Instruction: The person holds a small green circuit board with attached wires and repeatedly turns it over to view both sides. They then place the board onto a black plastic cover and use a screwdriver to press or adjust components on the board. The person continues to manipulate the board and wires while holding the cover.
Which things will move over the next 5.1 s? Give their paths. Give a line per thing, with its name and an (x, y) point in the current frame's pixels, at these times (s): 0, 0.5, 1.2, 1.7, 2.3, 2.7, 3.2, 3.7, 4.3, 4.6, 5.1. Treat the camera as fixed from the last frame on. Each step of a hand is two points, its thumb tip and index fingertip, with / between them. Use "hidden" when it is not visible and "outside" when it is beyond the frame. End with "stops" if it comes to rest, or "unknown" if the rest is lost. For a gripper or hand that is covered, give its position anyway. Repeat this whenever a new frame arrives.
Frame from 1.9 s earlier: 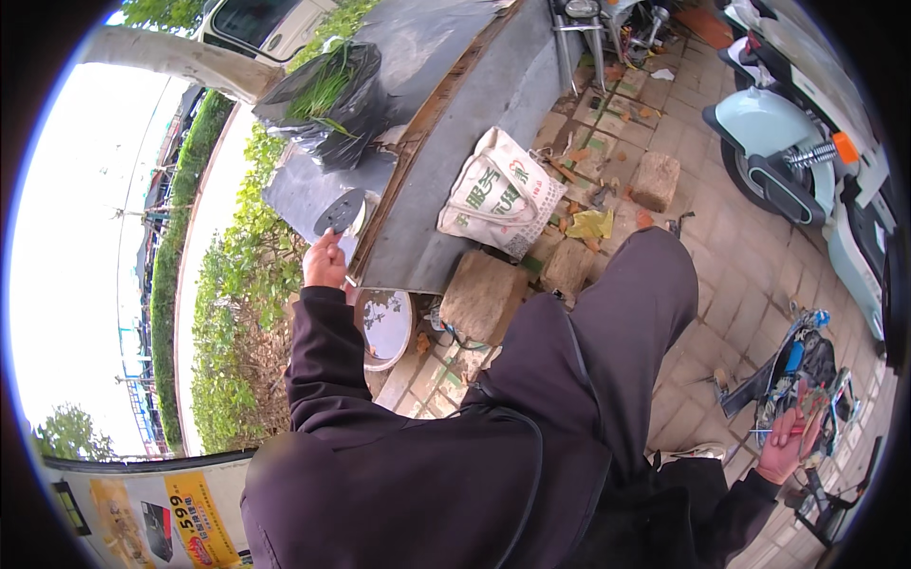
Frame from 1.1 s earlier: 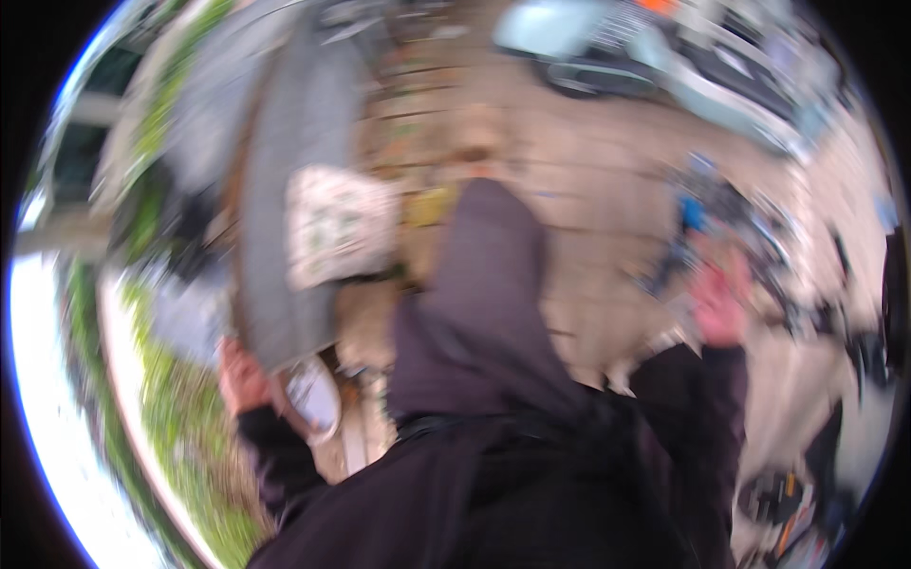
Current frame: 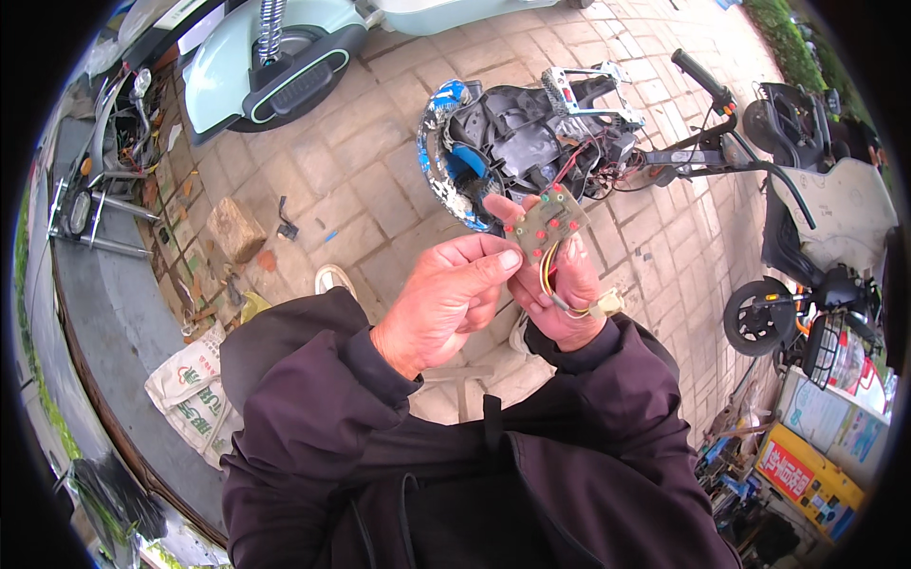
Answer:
small green circuit board with wires: (548, 222) (505, 210) (500, 224) (496, 227) stops
red-handled screwdriver: (575, 261) (571, 248) (582, 240) (573, 239) (568, 249) (565, 248) (567, 243) (549, 265) (549, 267) (549, 267) (570, 249)
left hand: (507, 252)/(517, 260) (473, 229)/(480, 230) (478, 235)/(481, 239) (467, 239)/(469, 247) (478, 230)/(473, 243) (465, 236)/(464, 247) (452, 230)/(458, 246) (461, 235)/(462, 244) stops
right hand: (576, 239)/(525, 193) (582, 203)/(539, 205) (539, 227)/(533, 230) (537, 224)/(528, 233) (524, 240)/(520, 241) (522, 240)/(518, 242) (530, 231)/(524, 236) (531, 235)/(527, 240) stops

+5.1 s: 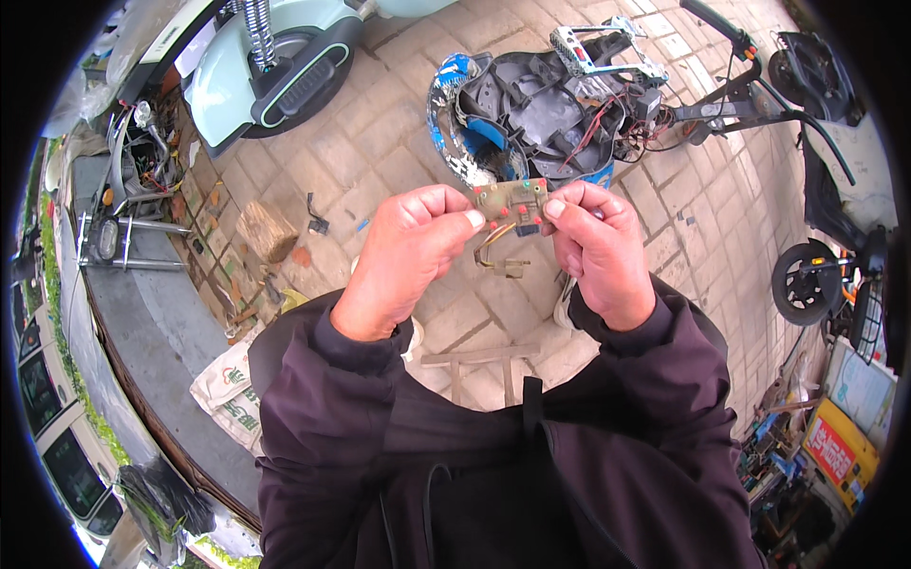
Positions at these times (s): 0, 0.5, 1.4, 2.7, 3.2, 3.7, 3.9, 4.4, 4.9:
small green circuit board with wires: (510, 202) (511, 197) (507, 192) (507, 192) (507, 193) (510, 198) (515, 204) (523, 252) (530, 294)
red-handled screwdriver: (596, 216) (603, 221) (607, 219) (596, 220) (595, 220) (601, 226) (610, 234) (633, 272) (649, 290)
left hand: (477, 215)/(477, 224) (479, 212)/(478, 218) (464, 203)/(471, 216) (477, 206)/(478, 208) (476, 211)/(478, 210) (473, 216)/(477, 213) (473, 224)/(476, 220) (468, 267)/(470, 257) (477, 297)/(473, 282)
right hand: (552, 201)/(551, 215) (556, 208)/(546, 209) (557, 205)/(547, 179) (549, 208)/(540, 182) (549, 208)/(539, 184) (550, 212)/(542, 189) (555, 226)/(550, 199) (565, 272)/(567, 237) (576, 309)/(577, 271)

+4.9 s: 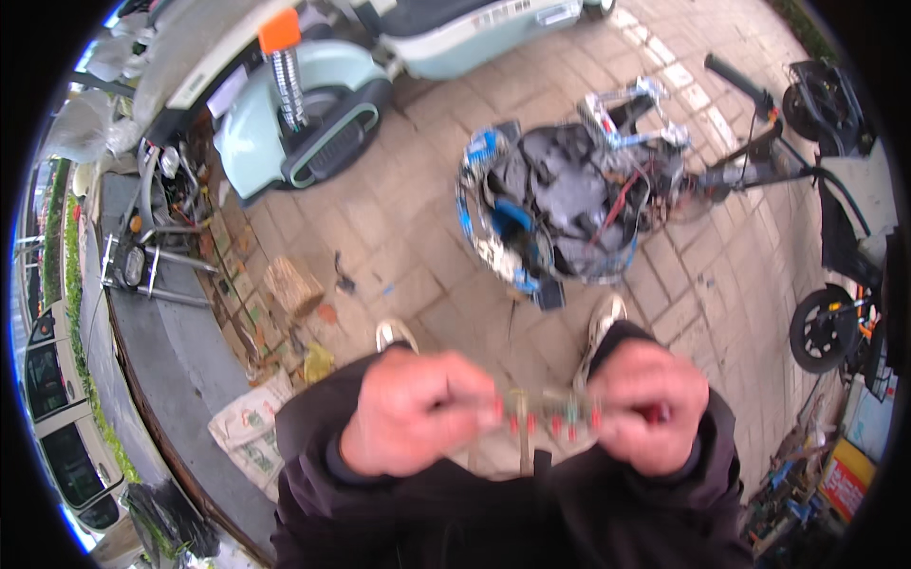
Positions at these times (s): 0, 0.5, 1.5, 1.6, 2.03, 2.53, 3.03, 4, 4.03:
small green circuit board with wires: (547, 413) (532, 317) (530, 306) stops
red-handled screwdriver: (655, 413) (620, 331) (617, 323) stops
left hand: (498, 411)/(495, 397) (499, 333)/(497, 334) (499, 321)/(497, 323) (499, 320)/(498, 321) (500, 319)/(499, 321) (500, 315)/(497, 320) (500, 314)/(498, 319) (496, 322)/(498, 313) (495, 322)/(498, 311)
right hand: (587, 426)/(591, 396) (575, 325)/(565, 304) (572, 316)/(565, 297) stops

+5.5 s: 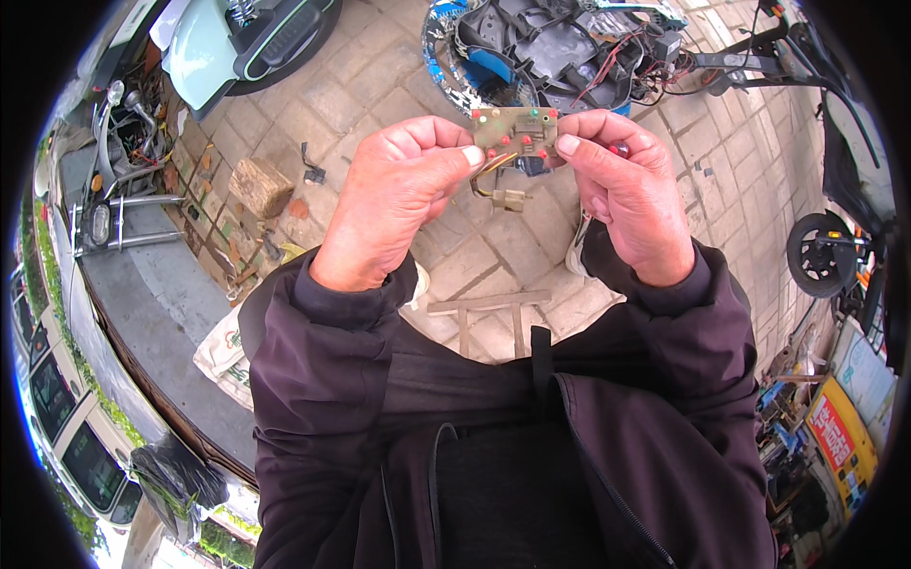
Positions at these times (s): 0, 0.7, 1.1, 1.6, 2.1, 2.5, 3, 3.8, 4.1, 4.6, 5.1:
small green circuit board with wires: (514, 131) (521, 142) (523, 140) (508, 147) (502, 144) (499, 144) (502, 144) (511, 141) (516, 137) (545, 142) (532, 120)
red-handled screwdriver: (618, 149) (607, 177) (609, 179) (618, 167) (618, 180) (613, 176) (615, 184) hidden hidden (605, 177) (605, 180)
left hand: (480, 148)/(477, 152) (476, 156)/(482, 139) (468, 138)/(473, 136) (457, 126)/(466, 143) (455, 140)/(460, 137) (454, 141)/(458, 138) (450, 135)/(459, 135) (459, 136)/(474, 150) (465, 133)/(474, 130) (491, 148)/(494, 148) (489, 133)/(491, 139)
right hand: (570, 138)/(554, 133) (582, 132)/(558, 142) (583, 138)/(561, 138) (554, 167)/(555, 139) (548, 182)/(596, 176) (547, 181)/(612, 178) (553, 184)/(588, 169) (562, 155)/(546, 140) (574, 151)/(555, 140) (590, 128)/(569, 153) (590, 128)/(572, 150)

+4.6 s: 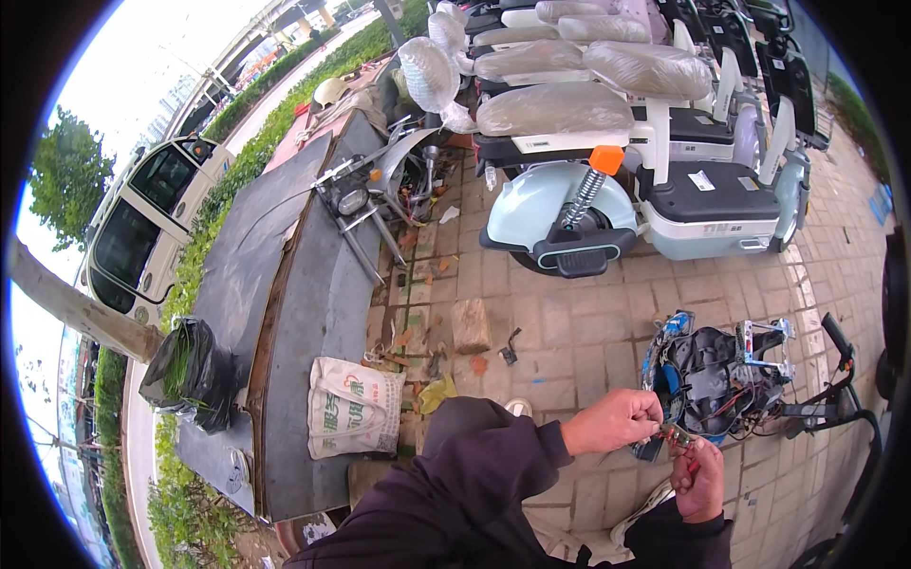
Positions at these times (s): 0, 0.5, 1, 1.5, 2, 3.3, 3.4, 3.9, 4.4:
right hand: (701, 439)/(684, 448) (701, 439)/(686, 447) (686, 445)/(686, 451) (691, 444)/(690, 451) (694, 441)/(693, 451) (686, 442)/(682, 445) stops

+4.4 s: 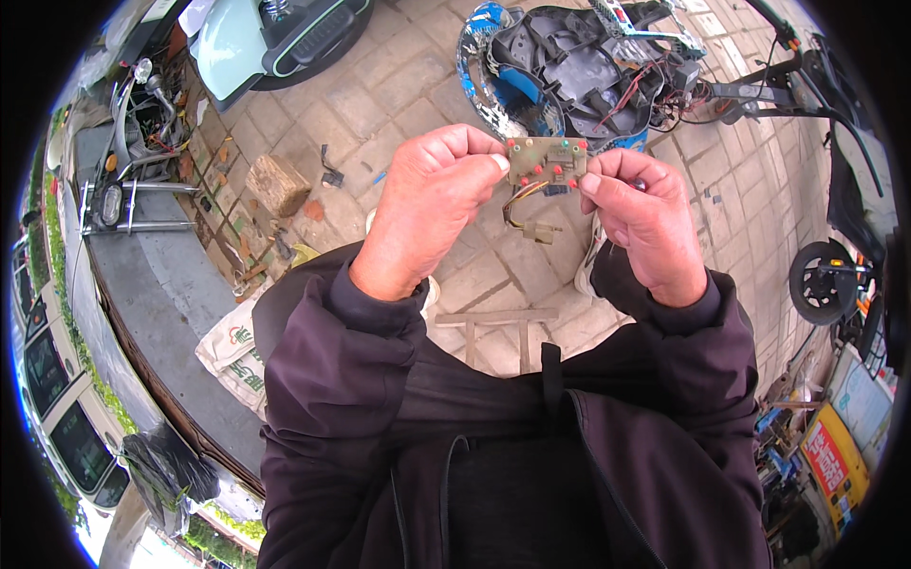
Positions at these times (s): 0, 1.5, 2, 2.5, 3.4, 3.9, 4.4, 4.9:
small green circuit board with wires: (547, 161) (540, 244) (542, 246) (566, 241) (543, 224) (556, 147) (547, 153) (548, 163)
red-handled screwdriver: (638, 186) (617, 210) (621, 206) (623, 202) (627, 195) (647, 169) (641, 172) (640, 175)
left hand: (504, 160)/(513, 160) (517, 241)/(522, 240) (517, 236)/(527, 239) (527, 242)/(536, 240) (520, 208)/(528, 213) (518, 167)/(519, 167) (512, 167)/(517, 163) (512, 175)/(517, 171)
right hand: (589, 179)/(586, 183) (579, 231)/(577, 236) (583, 227)/(579, 237) (595, 220)/(604, 230) (585, 205)/(583, 215) (605, 151)/(597, 161) (596, 159)/(586, 163) (590, 165)/(584, 166)

